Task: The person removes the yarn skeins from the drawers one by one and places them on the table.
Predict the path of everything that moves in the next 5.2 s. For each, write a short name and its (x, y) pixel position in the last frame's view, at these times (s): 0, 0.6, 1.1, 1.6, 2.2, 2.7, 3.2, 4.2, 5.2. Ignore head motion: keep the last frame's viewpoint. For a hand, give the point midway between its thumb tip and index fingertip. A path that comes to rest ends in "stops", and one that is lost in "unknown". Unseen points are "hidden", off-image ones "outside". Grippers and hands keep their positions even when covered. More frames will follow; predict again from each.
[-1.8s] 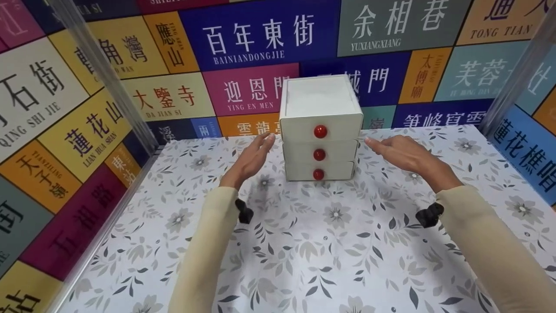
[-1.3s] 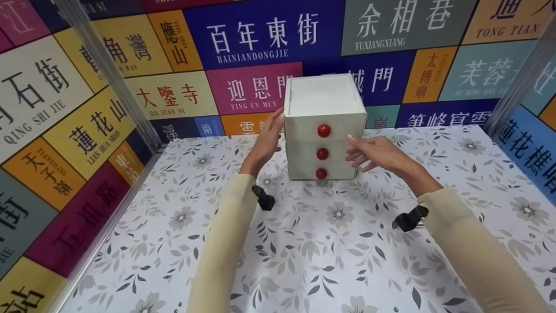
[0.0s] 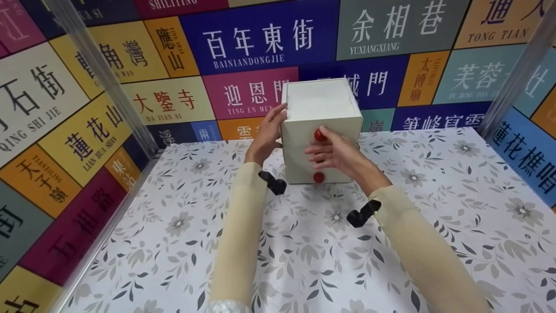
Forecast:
top cream drawer with red knob: (321, 132) (321, 135) (322, 142) (323, 150) (325, 160) (327, 170) (326, 177) (326, 181) (328, 181)
oblong green yarn skein: hidden hidden (331, 125) (335, 129) (337, 136) (339, 144) (340, 149) (340, 154) (340, 154)
round green yarn ball: hidden hidden (305, 127) (305, 132) (306, 141) (307, 148) (308, 153) (308, 160) (308, 160)
right hand: (320, 132) (322, 135) (324, 142) (325, 151) (325, 164) (327, 174) (328, 180) (327, 186) (340, 183)

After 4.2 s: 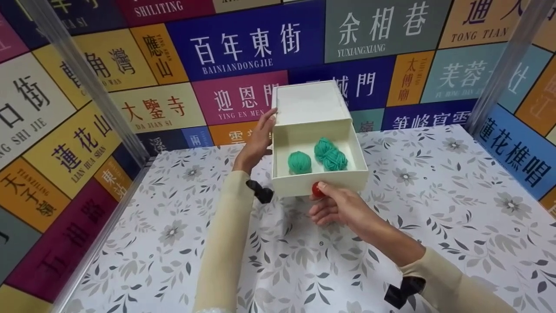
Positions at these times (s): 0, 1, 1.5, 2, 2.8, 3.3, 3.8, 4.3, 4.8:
oblong green yarn skein: (330, 156) (330, 156) (330, 156) (330, 156) (332, 159) (337, 145) (351, 122) (390, 115) (400, 146)
right hand: (319, 189) (331, 185) (330, 147) (330, 136) (329, 155) (335, 143) (347, 114) (388, 104) (397, 137)

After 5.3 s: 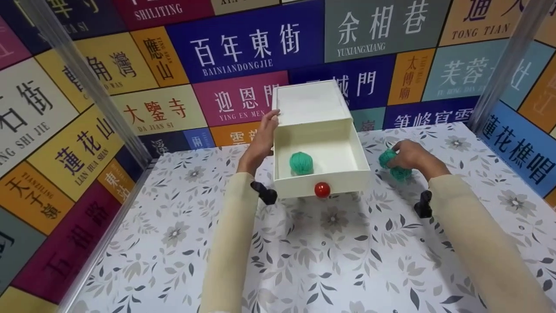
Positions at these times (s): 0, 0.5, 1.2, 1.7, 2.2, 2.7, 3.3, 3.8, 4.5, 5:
oblong green yarn skein: (395, 164) (390, 176) stops
round green yarn ball: (301, 163) (301, 163) (301, 163) (301, 163) (301, 163) (301, 163) (301, 163) (301, 166) (305, 153) (317, 132)
right hand: (396, 155) (393, 166) (390, 149) (385, 130) (360, 125) (323, 136) (299, 148) (301, 167) (307, 155) (318, 133)

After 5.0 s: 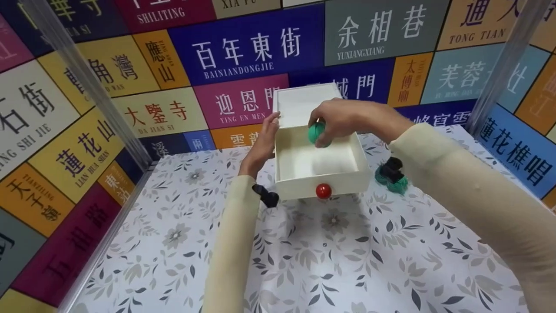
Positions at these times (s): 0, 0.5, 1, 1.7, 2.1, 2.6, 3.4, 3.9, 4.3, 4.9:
round green yarn ball: (318, 133) (363, 120) (394, 132) (424, 159) (424, 166) (423, 175) (421, 169) stops
right hand: (319, 134) (362, 119) (394, 131) (423, 156) (430, 161) (427, 168) (426, 142) (413, 145) (387, 164) (342, 195)

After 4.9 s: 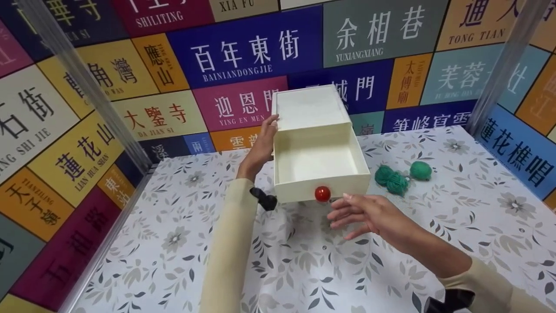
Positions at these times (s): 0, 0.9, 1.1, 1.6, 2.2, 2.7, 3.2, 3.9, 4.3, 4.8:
top cream drawer with red knob: (322, 188) (322, 188) (320, 188) (318, 177) (317, 167) (314, 155) (313, 144) (312, 139) stops
right hand: (342, 198) (319, 198) (318, 196) (318, 182) (317, 171) (314, 159) (312, 148) (313, 143) (316, 149) (326, 163)

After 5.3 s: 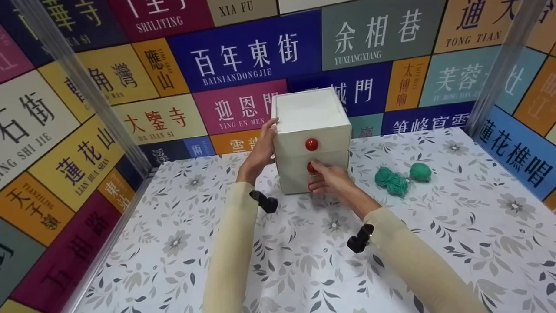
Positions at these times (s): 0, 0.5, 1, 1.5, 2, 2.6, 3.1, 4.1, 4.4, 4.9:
middle cream drawer with red knob: (312, 165) (312, 166) (314, 175) (316, 187) (318, 198) (320, 204) (320, 209) (323, 213) stops
right hand: (318, 163) (318, 166) (319, 176) (320, 189) (323, 202) (325, 209) (326, 215) (327, 220) (328, 221) (318, 193)

